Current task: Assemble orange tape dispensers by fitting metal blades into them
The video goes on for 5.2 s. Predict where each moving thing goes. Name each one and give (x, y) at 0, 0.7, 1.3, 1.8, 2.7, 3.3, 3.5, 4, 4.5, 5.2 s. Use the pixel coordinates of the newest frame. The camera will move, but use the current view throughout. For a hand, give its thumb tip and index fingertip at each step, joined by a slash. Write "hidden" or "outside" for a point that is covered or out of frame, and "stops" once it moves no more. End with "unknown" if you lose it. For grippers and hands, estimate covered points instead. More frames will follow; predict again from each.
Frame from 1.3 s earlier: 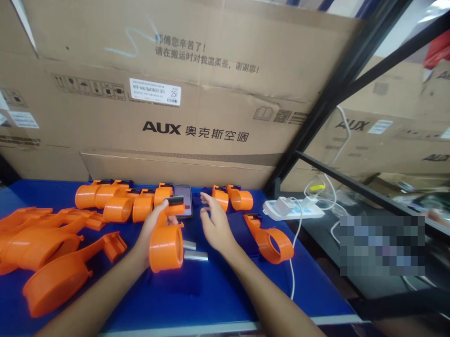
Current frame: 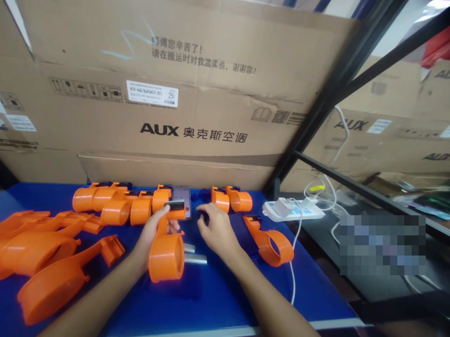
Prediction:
orange tape dispenser: hidden (178, 255) (176, 257) (173, 258) (172, 259) (173, 266) (171, 268) (161, 241) (160, 246) (165, 250)
small blue end cap: (202, 216) (193, 207) (189, 211) (186, 211) (189, 213) (189, 221) (184, 221) (160, 200) (157, 201) (161, 204)
right hand: (203, 216)/(197, 212) (197, 212)/(195, 206) (191, 220)/(188, 202) (189, 223)/(188, 200) (195, 214)/(191, 207) (193, 215)/(190, 204) (187, 220)/(188, 210) (184, 230)/(187, 231) (176, 261)/(181, 261) (199, 208)/(197, 205)

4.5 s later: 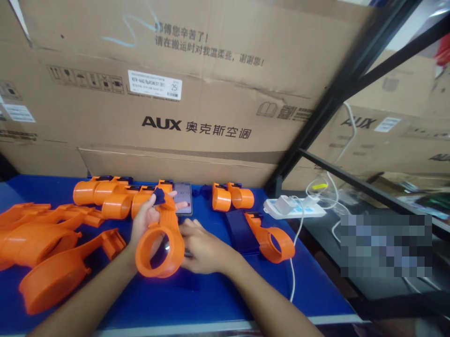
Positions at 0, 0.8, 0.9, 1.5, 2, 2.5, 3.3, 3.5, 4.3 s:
orange tape dispenser: (162, 241) (166, 245) (168, 247) (175, 258) (187, 229) (193, 228) (171, 206) (168, 207) (166, 207)
small blue end cap: (159, 196) (162, 199) (165, 201) (177, 210) (168, 200) (171, 204) hidden hidden hidden
translucent blue guard plate: hidden (193, 208) (196, 208) (194, 199) (196, 201) (194, 205) (189, 216) (187, 216) (184, 216)
left hand: (158, 191)/(180, 199) (161, 197)/(174, 191) (163, 198)/(176, 192) (177, 208)/(185, 203) (170, 202)/(171, 196) (173, 204)/(172, 195) (176, 212)/(169, 192) (181, 211)/(169, 197) (178, 208)/(168, 196)
right hand: (177, 256)/(182, 255) (201, 204)/(199, 201) (207, 201)/(200, 197) (190, 214)/(198, 191) (202, 208)/(198, 194) (199, 213)/(194, 199) (191, 230)/(190, 197) (190, 228)/(184, 202) (188, 228)/(184, 201)

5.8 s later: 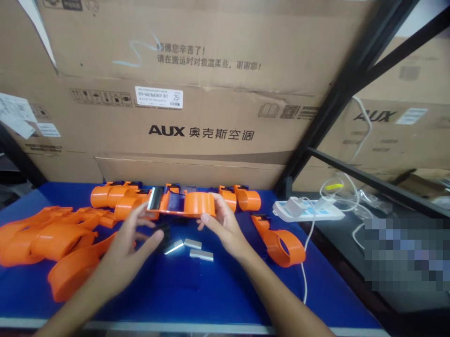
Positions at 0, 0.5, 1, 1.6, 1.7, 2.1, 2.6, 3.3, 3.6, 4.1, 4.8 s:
orange tape dispenser: (186, 206) (173, 239) (133, 259) (102, 253) (97, 252) stops
orange tape dispenser: (79, 268) (75, 250) (71, 233) (157, 242) (167, 245) (179, 247) (188, 246) (172, 234) (170, 237) (168, 238) (172, 242)
metal blade: (193, 243) (193, 243) (193, 243) (193, 243) (193, 243) (193, 243) (193, 243) (193, 243) (192, 242) (195, 220) (202, 200)
black plastic blade holder: (155, 198) (135, 248) (134, 238) (133, 227) stops
translucent blue guard plate: (176, 202) (158, 238) hidden hidden hidden hidden hidden hidden hidden hidden hidden
right hand: (201, 212)/(203, 197) (182, 233)/(182, 227) (159, 317)/(146, 262) (190, 224)/(185, 218) (196, 216)/(190, 208) (199, 208)/(195, 212) (205, 204)/(202, 209) (195, 224)/(198, 228) (194, 247)/(197, 239) (199, 219)/(201, 225) (206, 201)/(205, 206)

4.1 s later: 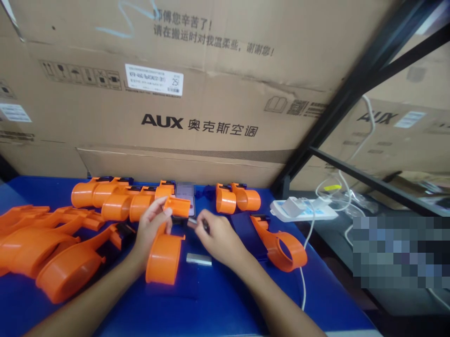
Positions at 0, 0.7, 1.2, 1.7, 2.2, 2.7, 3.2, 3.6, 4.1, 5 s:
orange tape dispenser: (165, 250) (168, 257) (170, 256) (177, 259) (178, 264) (168, 257) (159, 251) (170, 259) (178, 266) (166, 262)
metal blade: (193, 224) (204, 203) (202, 204) (197, 206) (185, 207) (179, 203) (173, 199) (180, 203) hidden hidden
black plastic blade holder: (178, 224) (178, 224) (178, 224) (178, 224) (178, 224) (178, 224) (182, 228) (204, 207) (191, 215) (180, 212)
left hand: (171, 206)/(170, 200) (174, 208)/(172, 203) (175, 209)/(173, 205) (180, 213)/(178, 204) (183, 216)/(183, 207) unknown
right hand: (197, 221)/(199, 228) (207, 204)/(205, 209) (206, 206)/(204, 211) (206, 205)/(204, 202) (199, 214)/(195, 216) (185, 235)/(177, 218) (187, 233)/(185, 224) (203, 212)/(205, 209) (196, 222)/(192, 213) (198, 206)/(202, 193)

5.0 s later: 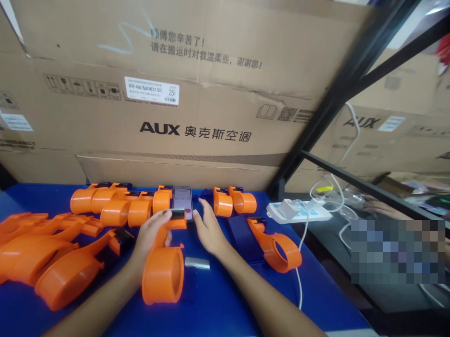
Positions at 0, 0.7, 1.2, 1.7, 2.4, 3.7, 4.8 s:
orange tape dispenser: (164, 266) (167, 273) (167, 272) (166, 271) (167, 266) (169, 265) (178, 269)
small blue end cap: hidden hidden hidden hidden (209, 214) (196, 213) (186, 217)
left hand: (171, 210)/(172, 222) (179, 215)/(178, 220) (178, 214)/(176, 220) (178, 214)/(174, 221) (174, 210)/(172, 222) (171, 208)/(178, 219) (181, 222)/(178, 217)
right hand: (195, 210)/(199, 197) (195, 211)/(205, 196) (200, 216)/(202, 202) (206, 221)/(204, 218) (211, 214)/(202, 208) (197, 211)/(194, 213) (190, 228)/(181, 211)

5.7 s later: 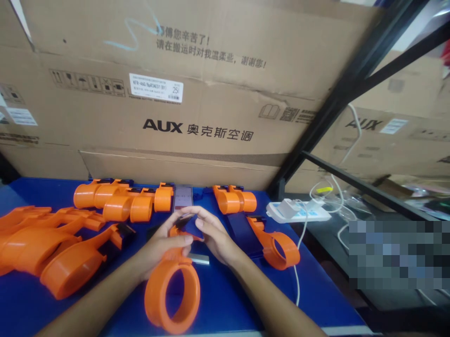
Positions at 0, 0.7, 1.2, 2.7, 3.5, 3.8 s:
orange tape dispenser: (174, 283) (174, 276) (166, 260) (165, 253) (158, 261) (169, 261)
small blue end cap: (191, 225) (186, 223) (169, 211) (162, 207) (157, 210) (167, 212)
translucent blue guard plate: hidden hidden hidden (196, 243) (192, 216) (194, 215)
left hand: (194, 236)/(192, 211) (192, 230)/(193, 211) (167, 203)/(184, 205) (164, 202)/(179, 202) (159, 203)/(180, 203) (167, 204)/(185, 204)
right hand: (195, 218)/(184, 209) (190, 220)/(189, 215) (196, 216)/(199, 228) (192, 240)/(193, 242) (202, 216)/(198, 200) (197, 214)/(193, 197)

